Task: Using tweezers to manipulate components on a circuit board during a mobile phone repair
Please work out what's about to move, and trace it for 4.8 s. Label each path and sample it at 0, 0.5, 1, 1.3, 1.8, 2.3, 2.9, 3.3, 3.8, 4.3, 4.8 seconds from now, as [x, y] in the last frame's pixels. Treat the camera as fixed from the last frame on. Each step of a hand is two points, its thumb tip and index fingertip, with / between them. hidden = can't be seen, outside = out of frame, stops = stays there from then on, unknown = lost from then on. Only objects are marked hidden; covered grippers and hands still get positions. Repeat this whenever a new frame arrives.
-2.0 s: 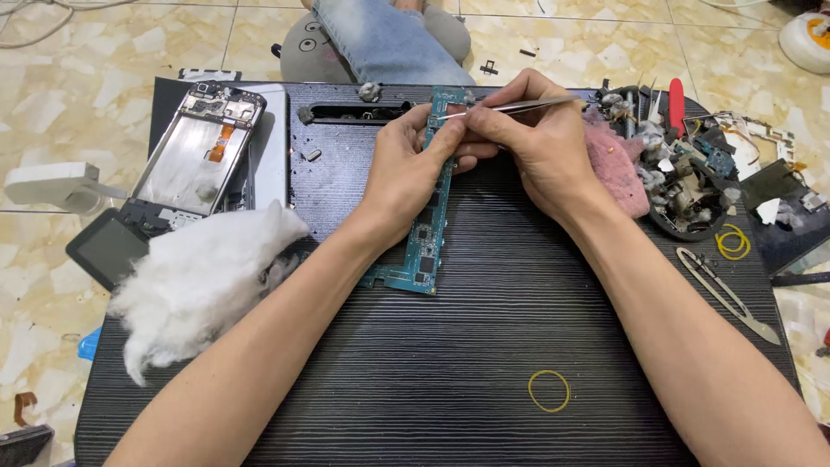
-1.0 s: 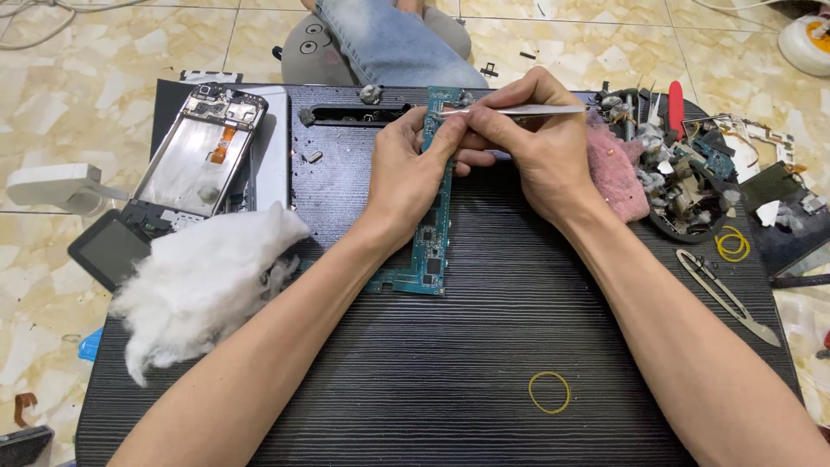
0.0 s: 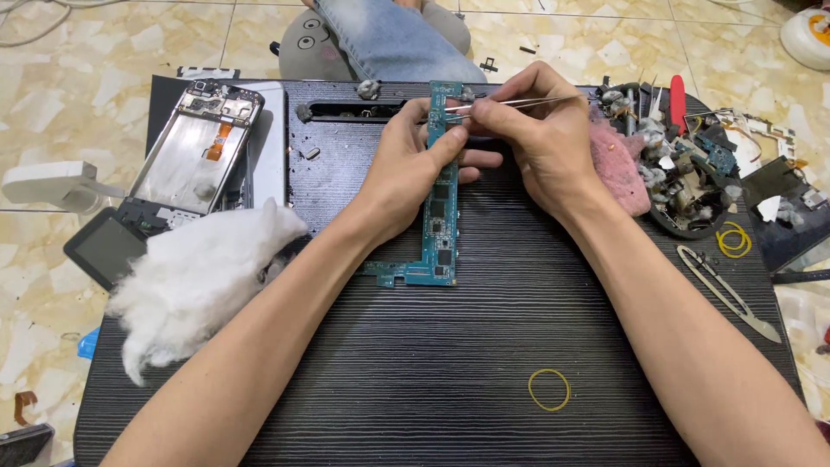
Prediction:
right hand: [475, 104]/[498, 104] [471, 115]/[508, 117] [466, 120]/[497, 115] [465, 116]/[496, 115] [471, 115]/[504, 115] [472, 116]/[503, 113] [470, 116]/[504, 115] [469, 110]/[495, 109] [467, 116]/[495, 110] [460, 124]/[492, 119] [472, 110]/[495, 110]

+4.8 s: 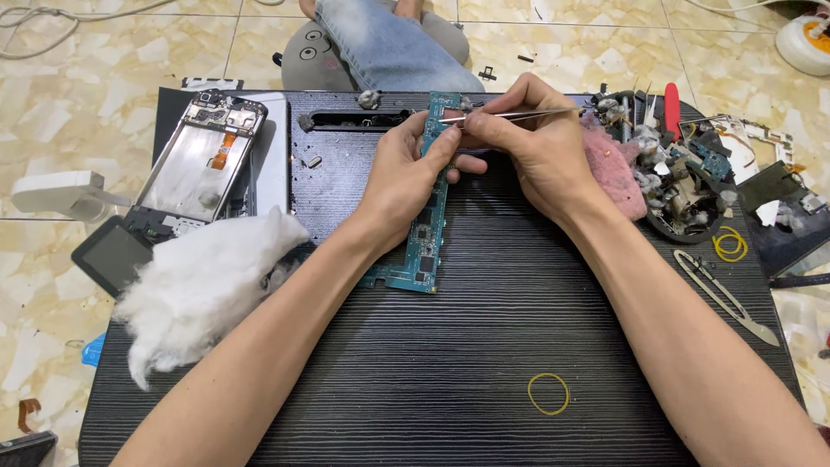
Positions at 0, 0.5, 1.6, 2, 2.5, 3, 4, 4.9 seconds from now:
teal circuit board: [438, 201] [436, 201] [437, 201] [437, 203] [438, 201] [451, 188] [446, 187] [441, 190]
metal tweezers: [510, 115] [509, 119] [510, 117] [511, 114] [516, 112] [527, 101] [515, 113] [511, 115]
left hand: [462, 126]/[472, 119] [459, 123]/[470, 122] [458, 122]/[469, 120] [462, 124]/[474, 120] [472, 143]/[461, 122] [473, 140]/[478, 117] [467, 123]/[471, 124] [464, 128]/[466, 129]
right hand: [469, 119]/[492, 118] [465, 119]/[492, 120] [466, 119]/[495, 119] [471, 118]/[497, 119] [474, 111]/[498, 111] [492, 97]/[514, 98] [481, 113]/[505, 113] [476, 116]/[503, 116]

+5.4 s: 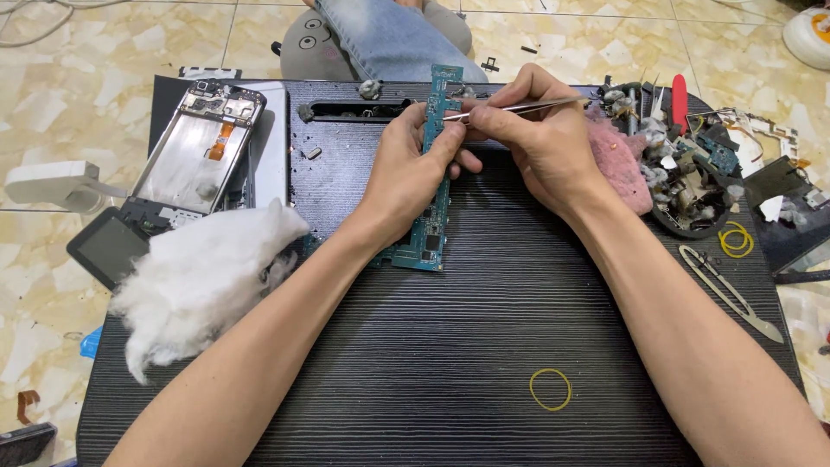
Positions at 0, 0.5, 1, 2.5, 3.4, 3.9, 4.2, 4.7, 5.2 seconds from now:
left hand: [464, 121]/[468, 116] [463, 120]/[471, 115] [462, 119]/[467, 118] [460, 111]/[463, 122] [464, 112]/[469, 128] [460, 111]/[466, 131] stops

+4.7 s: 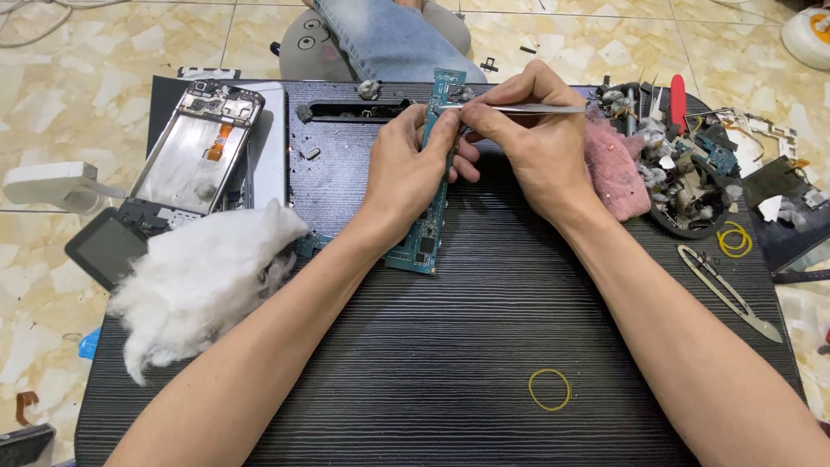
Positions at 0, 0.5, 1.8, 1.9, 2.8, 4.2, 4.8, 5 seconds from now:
left hand: [457, 110]/[457, 136] [457, 110]/[459, 132] [461, 109]/[468, 125] stops

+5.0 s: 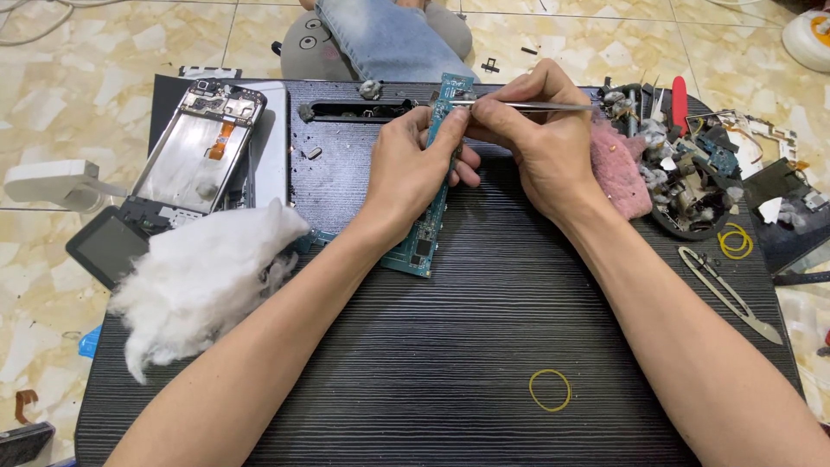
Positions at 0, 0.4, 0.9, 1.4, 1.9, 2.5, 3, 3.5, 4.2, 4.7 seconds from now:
teal circuit board: [442, 188] [441, 187] [441, 185] [458, 173] [454, 137] [447, 152] [445, 149] [450, 161] [447, 150] [455, 162]
metal tweezers: [521, 105] [519, 104] [521, 103] [538, 95] [534, 96] [521, 105] [522, 103] [525, 108] [517, 105] [515, 106]
left hand: [466, 109]/[469, 130] [465, 110]/[471, 127] [465, 108]/[466, 129] [492, 137]/[486, 127] [476, 144]/[440, 113] [474, 124]/[466, 124] [473, 127]/[471, 127] [467, 117]/[465, 133] [480, 124]/[466, 127] [476, 122]/[471, 128]
right hand: [479, 103]/[510, 106] [479, 103]/[508, 105] [479, 102]/[509, 103] [500, 88]/[528, 89] [498, 94]/[517, 92] [477, 110]/[501, 103] [483, 102]/[510, 99] [473, 108]/[497, 106] [477, 101]/[503, 103] [476, 102]/[499, 107]

